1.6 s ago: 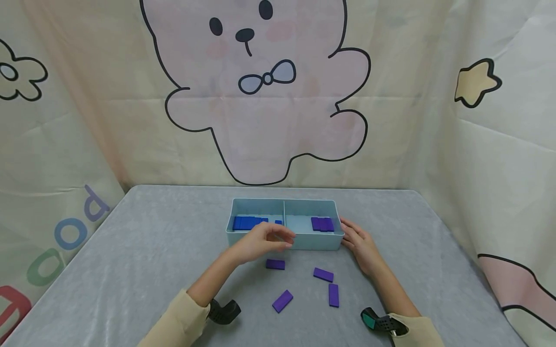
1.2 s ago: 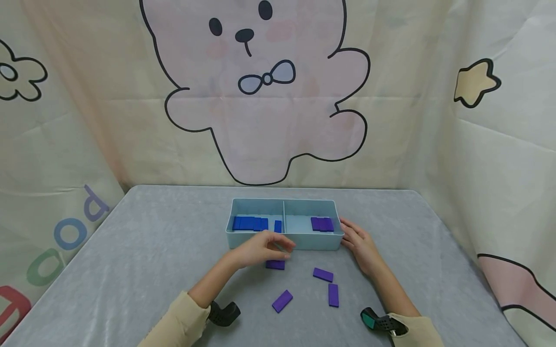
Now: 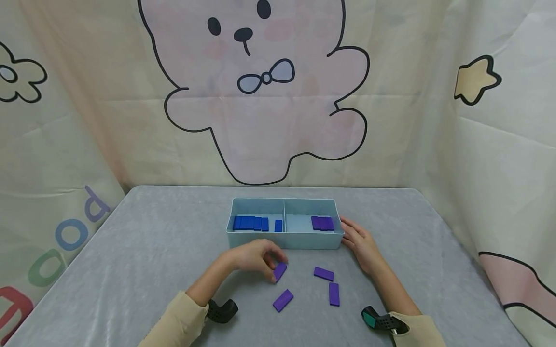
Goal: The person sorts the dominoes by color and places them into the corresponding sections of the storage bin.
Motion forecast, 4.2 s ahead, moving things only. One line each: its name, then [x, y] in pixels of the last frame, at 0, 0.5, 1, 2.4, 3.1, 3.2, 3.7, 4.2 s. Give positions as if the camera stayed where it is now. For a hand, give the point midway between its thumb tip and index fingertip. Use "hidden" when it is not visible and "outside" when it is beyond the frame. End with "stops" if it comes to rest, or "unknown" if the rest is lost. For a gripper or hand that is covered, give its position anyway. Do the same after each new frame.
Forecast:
purple domino: [279, 272] [281, 274] [283, 271] [288, 260] [289, 250] [289, 247] [290, 238] [293, 225]
left hand: [284, 274] [286, 279] [287, 276] [295, 264] [295, 254] [295, 252] [297, 241] [300, 227]

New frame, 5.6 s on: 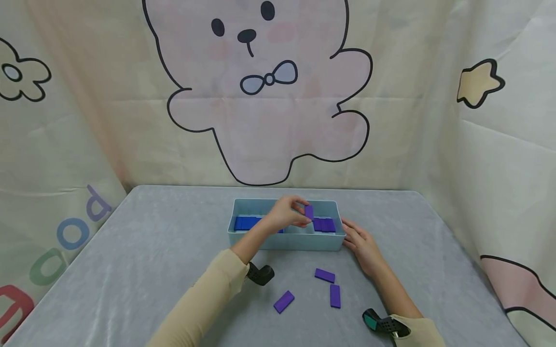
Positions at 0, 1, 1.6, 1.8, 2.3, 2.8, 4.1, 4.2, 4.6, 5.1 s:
purple domino: [308, 212] hidden hidden hidden hidden hidden [309, 224] stops
left hand: [315, 214] [317, 215] [315, 219] [315, 221] [314, 226] [314, 223] [318, 228] [317, 233] [310, 252] [304, 277]

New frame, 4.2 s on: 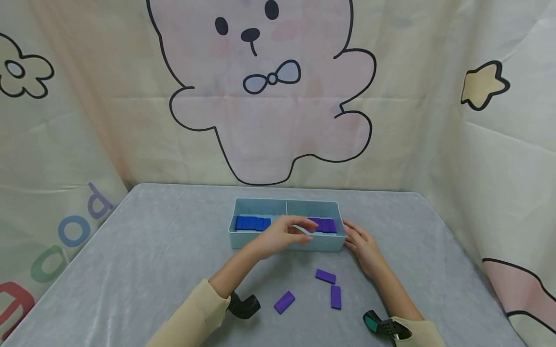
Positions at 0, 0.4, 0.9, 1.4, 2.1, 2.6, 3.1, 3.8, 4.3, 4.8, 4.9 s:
purple domino: [284, 303] [284, 303] [284, 303] [284, 303] [290, 297] [296, 290] [298, 278] [300, 266] [297, 258] [296, 248] [296, 244]
left hand: [319, 234] [312, 253] [305, 278] [295, 298] [294, 303] [299, 294] [302, 284] [306, 271] [304, 256] [302, 246] [302, 242]

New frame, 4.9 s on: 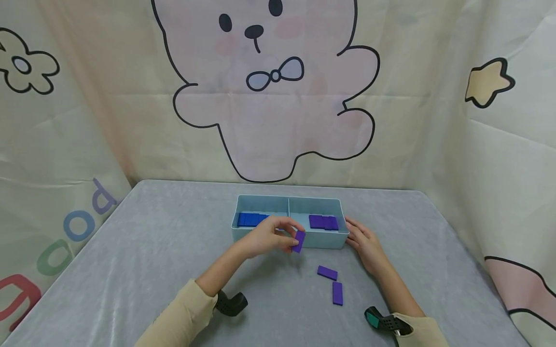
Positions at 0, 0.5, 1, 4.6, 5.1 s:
purple domino: [299, 241] [299, 224] [305, 213] hidden [305, 220]
left hand: [305, 238] [304, 220] [309, 209] unknown

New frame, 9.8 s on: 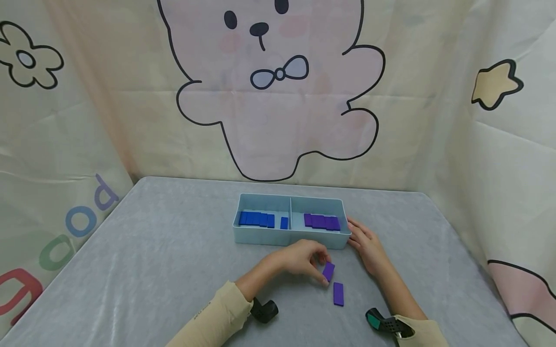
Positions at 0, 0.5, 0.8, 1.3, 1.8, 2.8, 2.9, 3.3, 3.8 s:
purple domino: [328, 272] [330, 260] [328, 249] [323, 234] [313, 221] [304, 214] stops
left hand: [332, 276] [335, 264] [334, 253] [330, 237] [321, 223] [309, 216] stops

